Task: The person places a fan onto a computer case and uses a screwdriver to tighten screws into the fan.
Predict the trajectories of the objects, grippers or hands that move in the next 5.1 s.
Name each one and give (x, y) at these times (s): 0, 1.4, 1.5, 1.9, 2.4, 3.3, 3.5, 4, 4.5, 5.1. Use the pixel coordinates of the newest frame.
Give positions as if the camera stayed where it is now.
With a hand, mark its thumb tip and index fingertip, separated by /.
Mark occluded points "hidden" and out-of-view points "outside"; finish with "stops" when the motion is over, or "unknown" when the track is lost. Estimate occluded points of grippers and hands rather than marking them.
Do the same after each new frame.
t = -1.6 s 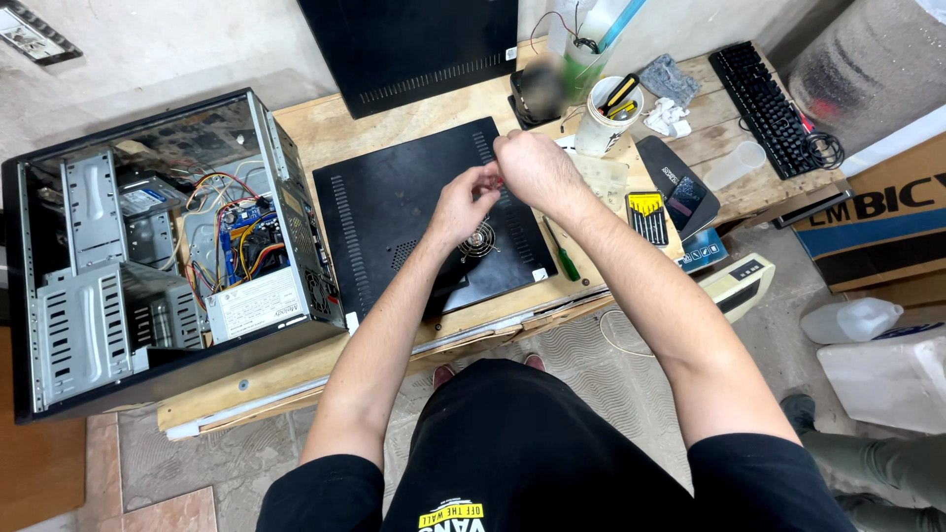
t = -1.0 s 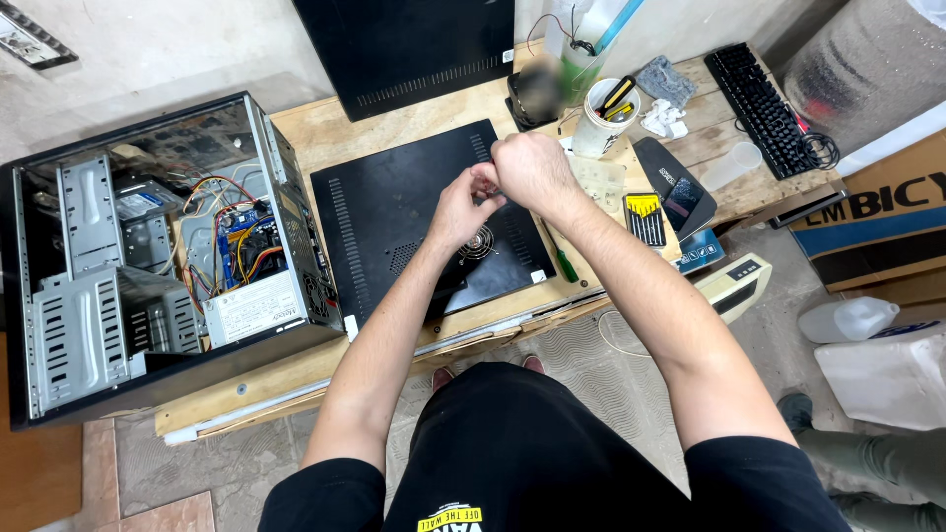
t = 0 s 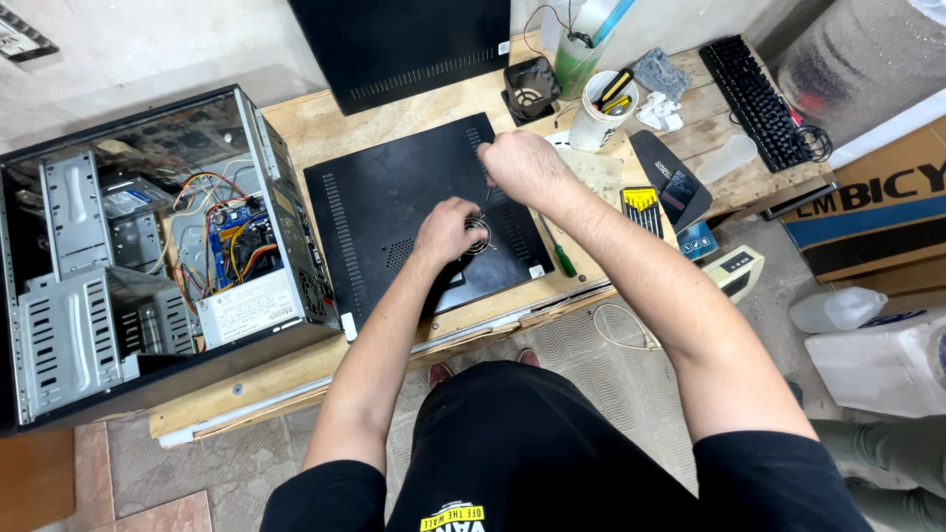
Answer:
red-handled screwdriver: (489, 183) (475, 187) (475, 189) (477, 192) (486, 199) (504, 214) (509, 230) (482, 230) (467, 225) (462, 224)
left hand: (486, 235)/(478, 212) (482, 255)/(478, 226) (482, 255)/(478, 227) (483, 255)/(478, 227) (486, 255)/(482, 228) (456, 258)/(469, 246) (453, 261)/(467, 248) (455, 260)/(467, 245) stops
right hand: (493, 176)/(498, 164) (482, 165)/(489, 170) (484, 167)/(489, 170) (486, 166)/(490, 169) (491, 172)/(494, 170) (528, 201)/(525, 205) (517, 228)/(526, 223) (485, 231)/(499, 222) (469, 224)/(476, 213) (467, 225)/(470, 209)

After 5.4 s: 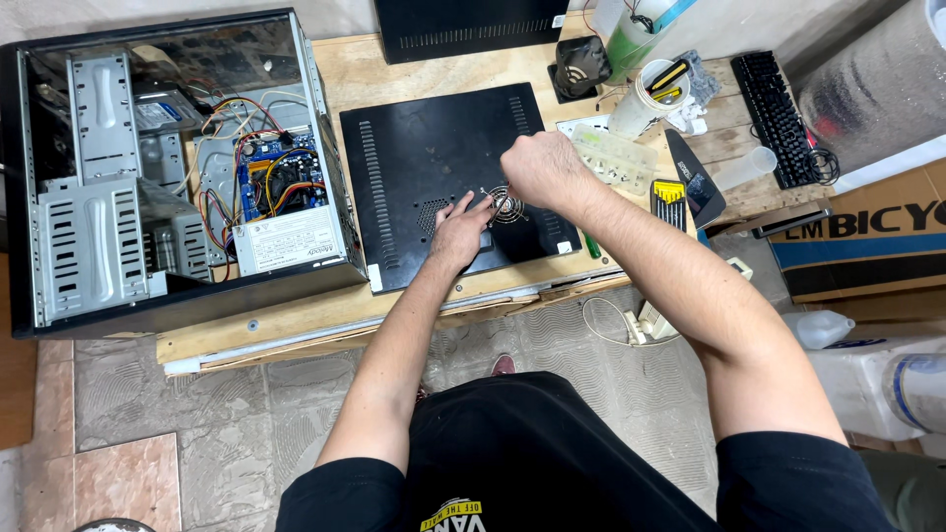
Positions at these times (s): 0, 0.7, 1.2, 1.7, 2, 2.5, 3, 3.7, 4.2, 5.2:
red-handled screwdriver: (510, 186) (502, 189) (497, 187) (500, 196) (500, 199) (484, 196) (478, 194) (479, 197) (484, 197) (487, 198)
right hand: (514, 189)/(518, 175) (511, 183)/(513, 177) (506, 178)/(507, 185) (511, 187)/(510, 196) (509, 182)/(515, 186) (485, 197)/(484, 189) (475, 199)/(481, 182) (482, 203)/(489, 190) stops

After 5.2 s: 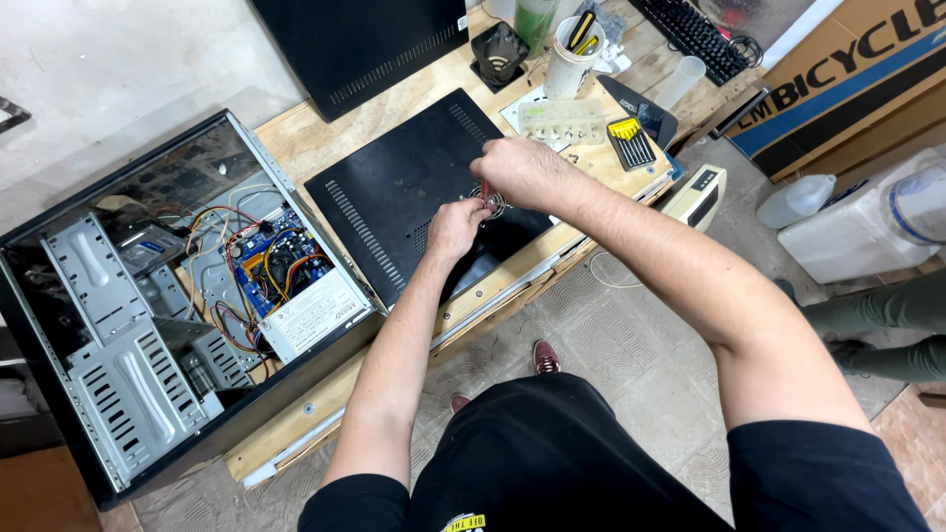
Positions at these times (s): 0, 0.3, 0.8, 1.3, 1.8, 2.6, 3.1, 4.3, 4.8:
red-handled screwdriver: (485, 188) (483, 189) hidden hidden hidden hidden (540, 144) (548, 137) (548, 138)
left hand: (489, 211)/(490, 208) (488, 208)/(489, 203) (500, 257)/(470, 220) (501, 255)/(473, 222) (501, 254)/(474, 219) (503, 252)/(477, 220) (488, 242)/(461, 225) stops
right hand: (485, 194)/(490, 180) (476, 176)/(494, 173) (488, 194)/(493, 198) (490, 190)/(493, 186) (473, 205)/(473, 209) (546, 161)/(546, 162) (553, 140)/(547, 126) (544, 131)/(534, 108) (542, 132)/(531, 109)

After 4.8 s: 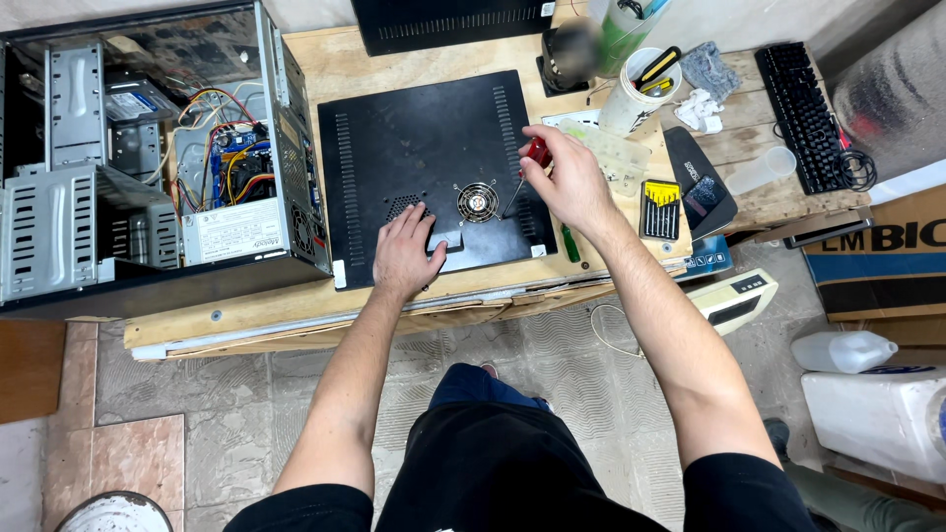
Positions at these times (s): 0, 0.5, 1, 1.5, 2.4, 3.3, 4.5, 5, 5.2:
red-handled screwdriver: (529, 168) (528, 168) (524, 167) (515, 172) (507, 183) (513, 182) (506, 173) (513, 190) (516, 187)
left hand: (444, 242)/(432, 217) (443, 242)/(432, 217) (444, 242)/(432, 217) (443, 243)/(432, 218) (443, 242)/(431, 217) (444, 242)/(432, 218) (449, 231)/(434, 212) (520, 163)/(513, 167) (519, 178)/(522, 173)
right hand: (526, 159)/(525, 130) (526, 159)/(525, 130) (516, 164)/(522, 142) (506, 171)/(506, 148) (495, 182)/(511, 165) (507, 170)/(507, 155) (489, 185)/(498, 172) (506, 190)/(509, 181) (505, 192)/(507, 177)

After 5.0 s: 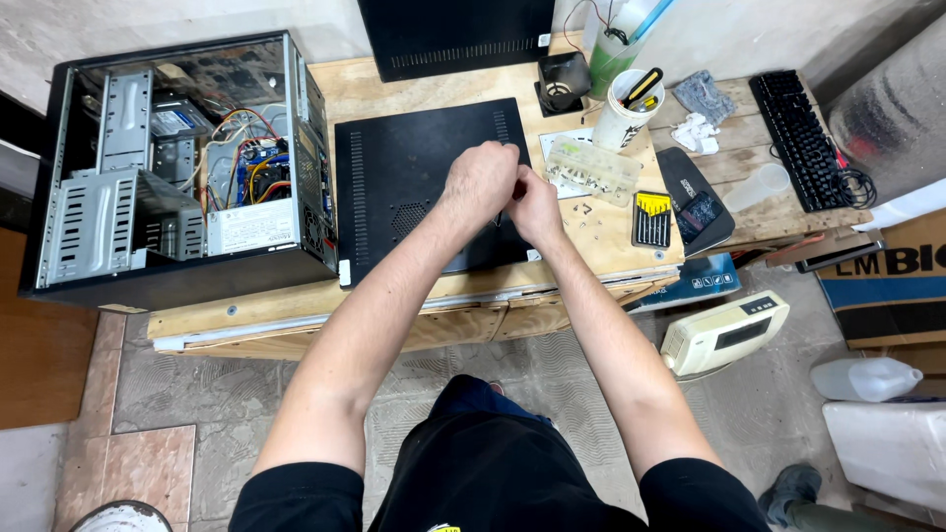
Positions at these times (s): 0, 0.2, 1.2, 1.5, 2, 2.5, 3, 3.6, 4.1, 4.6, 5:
red-handled screwdriver: (506, 192) (507, 188) (494, 203) (492, 199) (492, 203) (497, 212) (492, 209) (489, 169) stops
left hand: (510, 166)/(504, 170) (508, 178)/(511, 174) (490, 172)/(502, 164) (498, 183)/(495, 179) (501, 183)/(497, 184) (514, 190)/(507, 187) (500, 186)/(495, 182) (497, 145)/(503, 170) (528, 149)/(512, 174) (518, 149)/(506, 175) (519, 151)/(503, 175)
right hand: (500, 194)/(503, 185) (497, 193)/(499, 180) (498, 246)/(525, 220) stops

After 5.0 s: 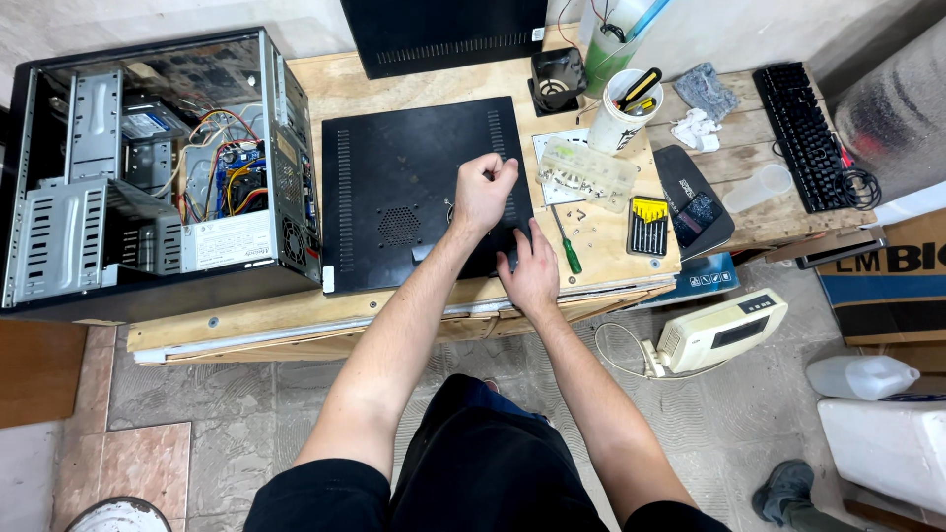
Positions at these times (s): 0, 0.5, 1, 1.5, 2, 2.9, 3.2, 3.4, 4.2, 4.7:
red-handled screwdriver: (489, 176) (490, 179) (491, 177) (486, 178) (434, 157) (433, 163) (435, 164) (435, 164) (431, 165) (441, 170)
left hand: (513, 159)/(496, 185) (518, 168)/(495, 189) (521, 171)/(496, 189) (517, 167)/(498, 183) (452, 105)/(443, 129) (446, 110)/(436, 131) (449, 111)/(440, 131) (450, 112)/(439, 132) (430, 155)/(429, 141) (447, 150)/(439, 144)

